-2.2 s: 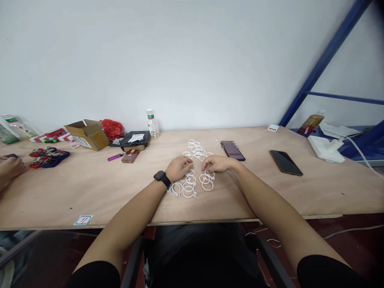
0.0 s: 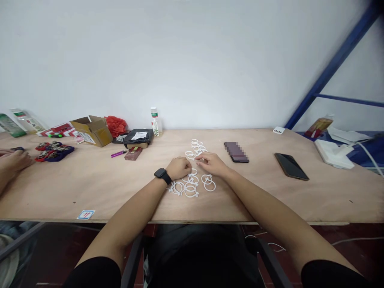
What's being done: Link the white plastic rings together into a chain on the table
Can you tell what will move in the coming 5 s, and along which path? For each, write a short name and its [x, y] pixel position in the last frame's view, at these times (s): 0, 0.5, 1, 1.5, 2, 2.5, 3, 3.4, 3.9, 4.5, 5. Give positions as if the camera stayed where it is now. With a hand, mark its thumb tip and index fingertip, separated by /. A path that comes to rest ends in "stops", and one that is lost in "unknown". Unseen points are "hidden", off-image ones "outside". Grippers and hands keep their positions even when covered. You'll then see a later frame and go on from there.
white plastic ring: hidden hidden [191, 178] [191, 178] [191, 178] [191, 178] [191, 178] [191, 178] [191, 178] [191, 178] [193, 169]
white plastic ring: hidden hidden hidden hidden [171, 170] [182, 163] [190, 162] [193, 165] [194, 165] [202, 159] hidden
left hand: [190, 169]/[190, 170] [189, 163]/[188, 165] [193, 161]/[191, 165] [196, 162]/[192, 166] [176, 157]/[176, 159] [178, 162]/[179, 162] [189, 160]/[189, 156] [195, 163]/[191, 164] [195, 163]/[193, 166] [187, 173]/[190, 173] [193, 164]/[192, 165]
right hand: [198, 162]/[195, 161] [193, 169]/[189, 167] [197, 161]/[191, 157] [197, 160]/[193, 161] [202, 158]/[198, 152] [196, 164]/[193, 160] [196, 161]/[193, 160] [197, 162]/[193, 162] [197, 162]/[194, 164] [202, 157]/[200, 155] [195, 165]/[194, 162]

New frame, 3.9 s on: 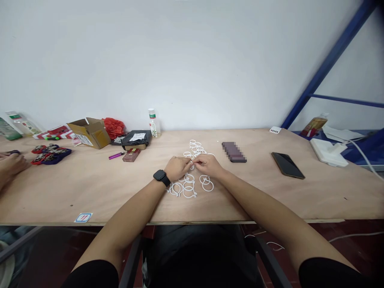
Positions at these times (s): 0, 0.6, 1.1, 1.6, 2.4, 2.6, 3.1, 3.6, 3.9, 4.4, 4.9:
white plastic ring: [188, 184] [188, 184] [191, 178] [191, 177] [191, 177] [191, 177] [191, 177] [190, 176] [190, 167] [189, 166] [191, 163]
white plastic ring: [190, 178] [189, 178] [191, 169] [194, 169] [195, 167] [196, 169] [195, 168] [201, 161] hidden hidden hidden
white plastic ring: [192, 165] [200, 160] hidden hidden hidden hidden hidden hidden hidden hidden hidden
left hand: [193, 163]/[191, 166] [185, 174]/[188, 174] [191, 164]/[190, 165] [194, 164]/[194, 160] [193, 163]/[192, 165] [194, 164]/[192, 167] [194, 164]/[192, 167] [190, 174]/[189, 173] [191, 164]/[190, 166] [192, 163]/[193, 165] [192, 160]/[193, 158]
right hand: [195, 162]/[192, 164] [200, 157]/[198, 155] [193, 165]/[192, 163] [194, 163]/[193, 165] [195, 162]/[192, 164] [193, 163]/[192, 166] [193, 162]/[193, 166] [203, 152]/[202, 152] [197, 161]/[193, 160] [194, 162]/[193, 162] [195, 158]/[194, 159]

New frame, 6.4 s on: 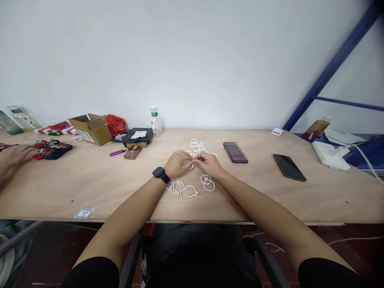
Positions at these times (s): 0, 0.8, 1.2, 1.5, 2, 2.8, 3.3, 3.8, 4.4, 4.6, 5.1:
white plastic ring: [209, 186] [196, 179] [192, 176] [190, 173] [189, 175] [188, 177] [188, 177] [188, 177] [188, 177] [188, 177] [191, 167]
white plastic ring: [205, 179] [198, 175] [194, 168] [195, 168] [193, 167] [193, 163] [194, 159] [194, 160] [195, 157] [200, 159] hidden
white plastic ring: [191, 165] [200, 159] hidden hidden hidden hidden hidden hidden hidden hidden hidden
left hand: [195, 162]/[195, 161] [198, 182]/[198, 176] [191, 173]/[194, 174] [189, 170]/[192, 170] [191, 174]/[194, 172] [195, 164]/[197, 163] [194, 159]/[196, 158] [195, 160]/[194, 159] [192, 157]/[193, 155] [191, 164]/[188, 165] [190, 164]/[191, 163]
right hand: [195, 160]/[194, 160] [200, 156]/[199, 157] [199, 163]/[193, 162] [197, 170]/[189, 167] [198, 167]/[196, 168] [195, 161]/[192, 163] [197, 159]/[192, 158] [196, 160]/[193, 160] [195, 160]/[194, 161] [200, 158]/[199, 153] [195, 162]/[192, 160]

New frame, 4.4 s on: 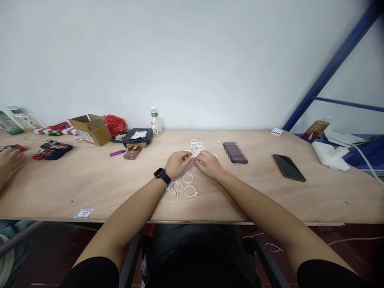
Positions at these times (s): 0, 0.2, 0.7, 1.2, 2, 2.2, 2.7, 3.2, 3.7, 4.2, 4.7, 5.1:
white plastic ring: [189, 191] [189, 191] [189, 191] [189, 191] [189, 191] [189, 191] [191, 188] [189, 163] [191, 163] [193, 164] [200, 160] hidden
white plastic ring: [188, 178] [188, 178] [190, 168] [192, 166] [199, 161] hidden hidden hidden hidden hidden hidden hidden
left hand: [192, 158]/[192, 155] [191, 164]/[187, 165] [190, 164]/[191, 163] [193, 163]/[192, 164] [186, 162]/[185, 163] [185, 163]/[186, 164] [192, 185]/[192, 184] [188, 158]/[187, 159] [193, 167]/[194, 163] [194, 167]/[194, 169] [191, 156]/[190, 151] [186, 152]/[185, 150]
right hand: [195, 160]/[193, 161] [200, 158]/[198, 154] [195, 162]/[192, 160] [194, 162]/[192, 162] [198, 158]/[193, 158] [195, 168]/[183, 164] [199, 161]/[193, 161] [196, 162]/[192, 160] [194, 163]/[192, 163] [194, 163]/[193, 164] [198, 156]/[196, 153] [179, 191]/[172, 183]

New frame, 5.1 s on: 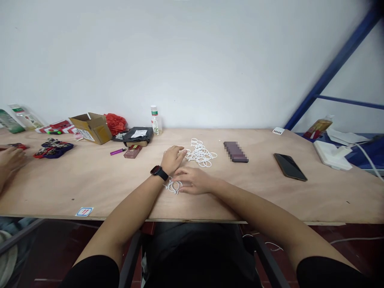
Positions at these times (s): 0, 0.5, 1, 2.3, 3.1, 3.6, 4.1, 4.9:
white plastic ring: [177, 186] [183, 171] [191, 159] hidden hidden hidden hidden hidden
white plastic ring: [168, 182] [168, 182] [168, 182] [168, 182] [189, 167] [192, 161] [194, 157] [202, 160]
left hand: [186, 151]/[185, 149] [185, 150]/[187, 152] [195, 163]/[194, 153] [185, 151]/[185, 155] [189, 155]/[192, 159] [195, 166]/[193, 161] [193, 162]/[196, 156] [191, 169]/[184, 168]
right hand: [179, 190]/[172, 182] [183, 173]/[180, 174] [192, 160]/[189, 153] [191, 162]/[188, 159] [189, 165]/[190, 168] [192, 158]/[192, 157] [196, 153]/[194, 154] [201, 154]/[200, 157]

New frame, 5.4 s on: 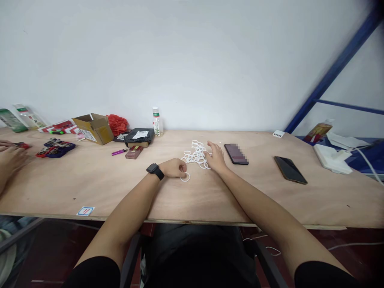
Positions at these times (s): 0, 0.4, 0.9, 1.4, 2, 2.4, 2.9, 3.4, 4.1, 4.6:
white plastic ring: [185, 176] [189, 164] [195, 163] [196, 164] hidden hidden hidden hidden hidden hidden
pile of white plastic rings: [197, 154] [197, 154] [197, 154] [197, 154] [197, 155] [193, 153] [192, 153] [193, 143] [199, 133] [193, 134]
left hand: [186, 175]/[184, 174] [189, 160]/[189, 161] [194, 162]/[191, 163] [197, 165]/[190, 167] [194, 168]/[190, 153] [191, 168]/[190, 155] [192, 167]/[187, 151] [189, 156]/[186, 144] stops
right hand: [206, 151]/[206, 141] [192, 162]/[190, 160] [197, 159]/[194, 158] [195, 160]/[192, 162] [202, 153]/[205, 145] [195, 162]/[197, 150] unknown

